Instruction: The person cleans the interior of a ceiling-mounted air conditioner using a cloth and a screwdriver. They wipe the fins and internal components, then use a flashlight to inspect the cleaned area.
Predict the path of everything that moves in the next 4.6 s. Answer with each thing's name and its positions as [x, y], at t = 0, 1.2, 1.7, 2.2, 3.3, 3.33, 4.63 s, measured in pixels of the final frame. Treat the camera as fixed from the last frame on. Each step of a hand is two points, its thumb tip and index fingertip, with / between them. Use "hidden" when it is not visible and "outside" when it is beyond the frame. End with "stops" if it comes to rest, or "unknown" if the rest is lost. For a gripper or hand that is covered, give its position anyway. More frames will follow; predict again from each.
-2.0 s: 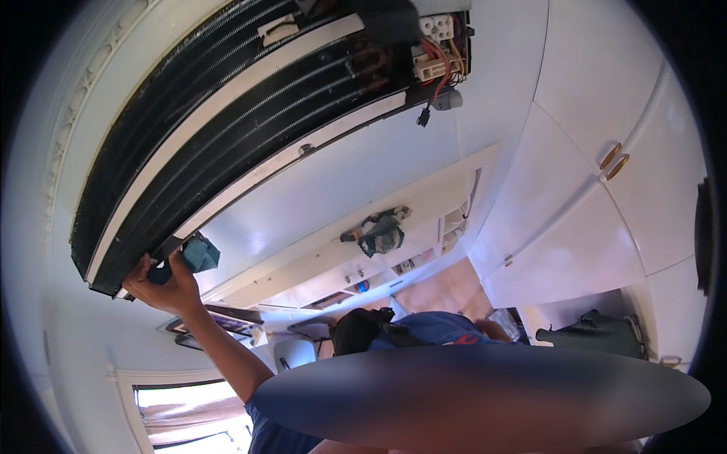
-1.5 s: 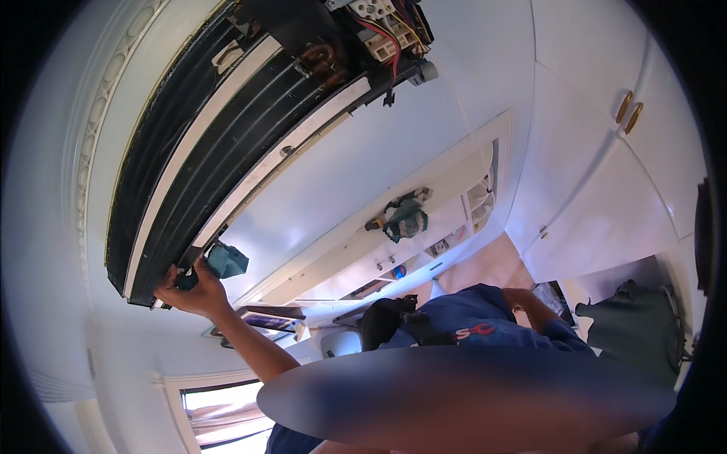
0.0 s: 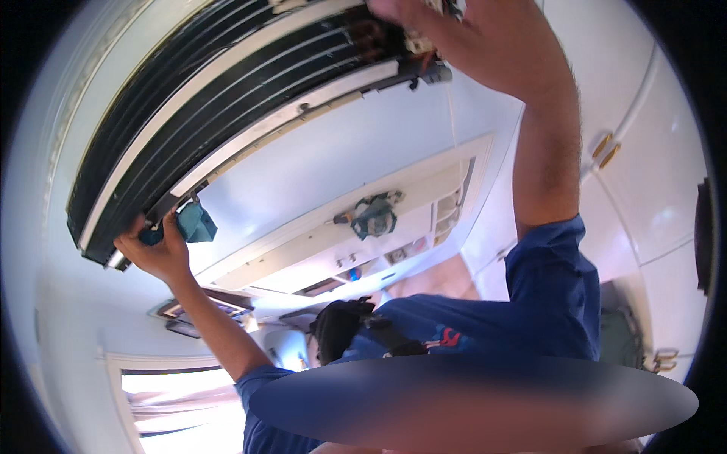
black plastic cover piece: hidden [394, 27] [394, 29] [387, 0] [386, 19] [387, 18] [377, 13]
right hand: [388, 2]/outside [422, 69]/[385, 8] [421, 71]/[379, 7] [412, 44]/[381, 3] [409, 0]/outside outside [388, 15]/outside

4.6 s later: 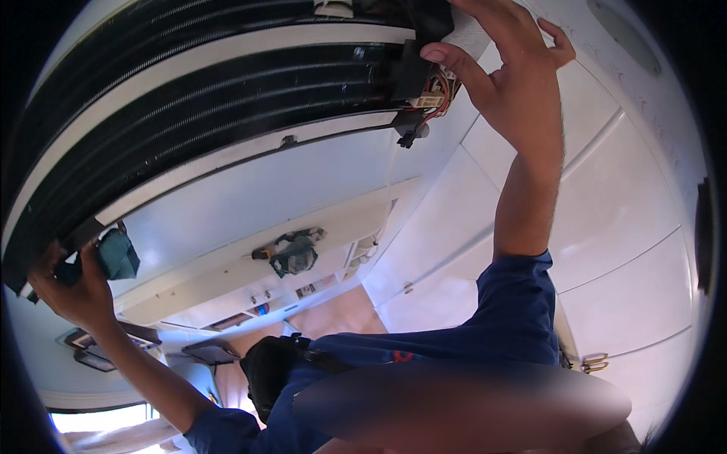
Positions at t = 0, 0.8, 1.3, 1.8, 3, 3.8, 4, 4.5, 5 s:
black plastic cover piece: [416, 62] [422, 67] [415, 68] [410, 72] [398, 91] [410, 75] [399, 65] [398, 60] [393, 67]
right hand: [417, 66]/outside [420, 80]/outside [429, 56]/outside [384, 96]/[433, 46] [484, 60]/[482, 12] [384, 102]/[428, 66] [375, 94]/[420, 61] [368, 89]/[414, 73] [371, 102]/[404, 83]

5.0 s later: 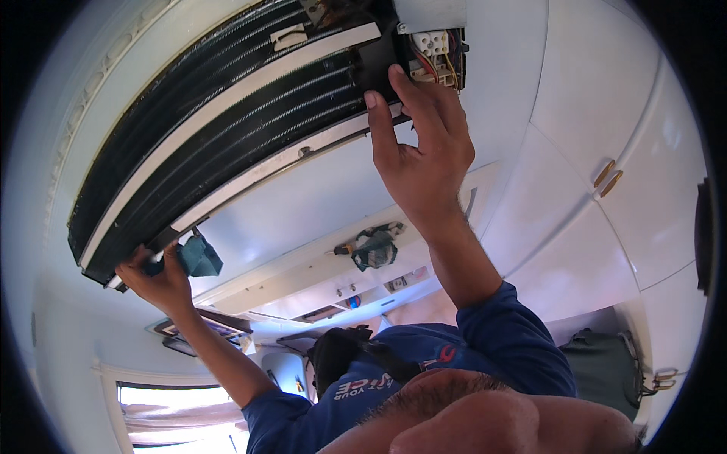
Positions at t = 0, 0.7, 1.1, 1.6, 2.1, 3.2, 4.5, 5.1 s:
left hand: [171, 238]/[145, 248] [170, 239]/[143, 246] [169, 240]/[142, 246] [170, 235]/[143, 244] [161, 235]/[134, 249] [159, 246]/[130, 255] stops
right hand: [374, 99]/[395, 73] [379, 88]/[355, 64] [373, 79]/[352, 68] [415, 84]/[411, 66] [477, 376]/[472, 350] [387, 294]/[388, 288] [455, 154]/[446, 144] [414, 297]/[415, 296]

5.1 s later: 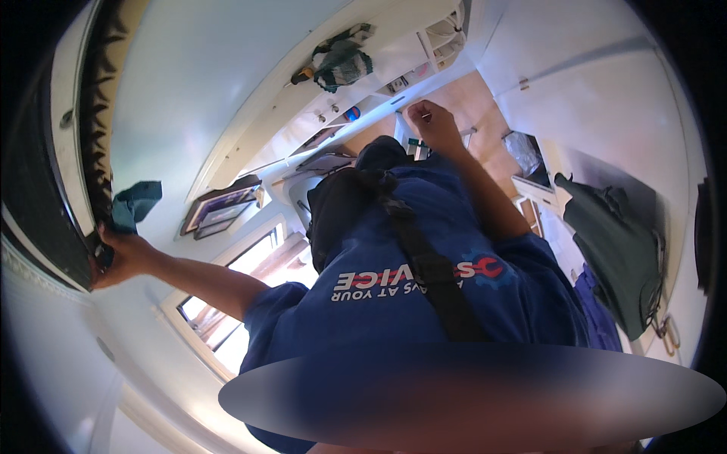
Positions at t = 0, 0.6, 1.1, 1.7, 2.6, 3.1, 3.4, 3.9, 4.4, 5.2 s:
teal cleaning cloth: [133, 204] [131, 203] [271, 107] outside outside outside outside outside outside outside
black and yellow screwdriver: [302, 75] [299, 74] [317, 60] hidden hidden hidden hidden hidden hidden hidden
left hand: [102, 221]/[92, 259] [100, 220]/[91, 251] [218, 68]/[159, 83] unknown
right hand: [408, 110]/[411, 108] [310, 75]/[306, 67] [307, 90]/[301, 74] unknown

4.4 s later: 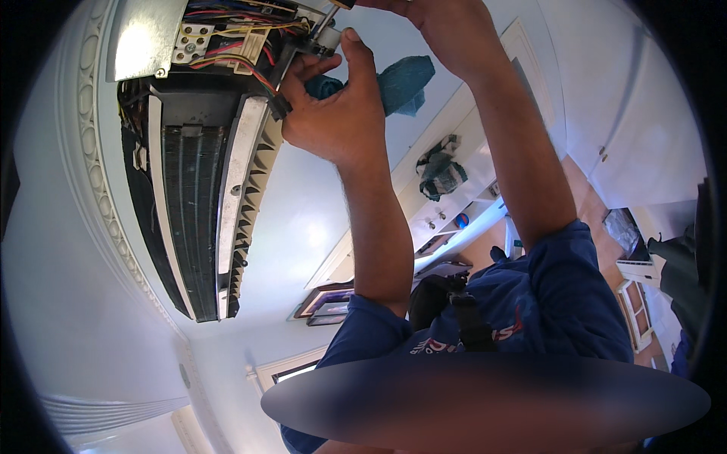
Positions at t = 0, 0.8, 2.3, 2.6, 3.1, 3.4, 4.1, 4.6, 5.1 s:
teal cleaning cloth: [396, 86] [394, 95] [395, 102] [396, 100] [395, 100] [395, 99] [449, 173] [221, 238] [258, 99]
black and yellow screwdriver: [337, 6] outside hidden hidden hidden [318, 29] [473, 23] [582, 188] [562, 181]
left hand: [354, 34]/[321, 56] [347, 44]/[314, 60] [342, 42]/[313, 64] [339, 39]/[313, 64] [332, 38]/[310, 55] [332, 39]/[311, 53] [429, 150]/[395, 135] [248, 267]/[247, 298] [269, 134]/[254, 117]
right hand: outside outside outside outside outside outside [486, 11]/[471, 19] [591, 177]/[583, 188] [569, 167]/[563, 174]

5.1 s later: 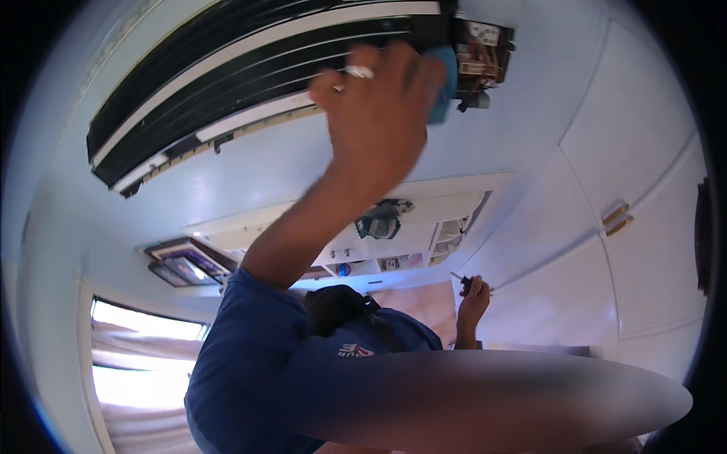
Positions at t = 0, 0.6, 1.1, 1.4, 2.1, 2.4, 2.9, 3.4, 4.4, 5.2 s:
teal cleaning cloth: [441, 82] [258, 282] [183, 218] [140, 95] outside outside outside outside outside outside
black and yellow screwdriver: [467, 283] [458, 270] [465, 212] [423, 252] [424, 275] [426, 284] [409, 291] [415, 292] stops
left hand: [410, 98]/[425, 83] [246, 266]/[245, 274] [188, 218]/[144, 229] [163, 93]/[128, 73] outside outside outside outside outside outside
right hand: [479, 276]/[470, 279] [467, 254]/[465, 258] [443, 196]/[450, 193] [409, 242]/[410, 240] [415, 270]/[417, 268] [416, 275]/[418, 273] [405, 281]/[407, 281] [413, 281]/[413, 283] [417, 278]/[417, 280] [421, 279]/[421, 281]

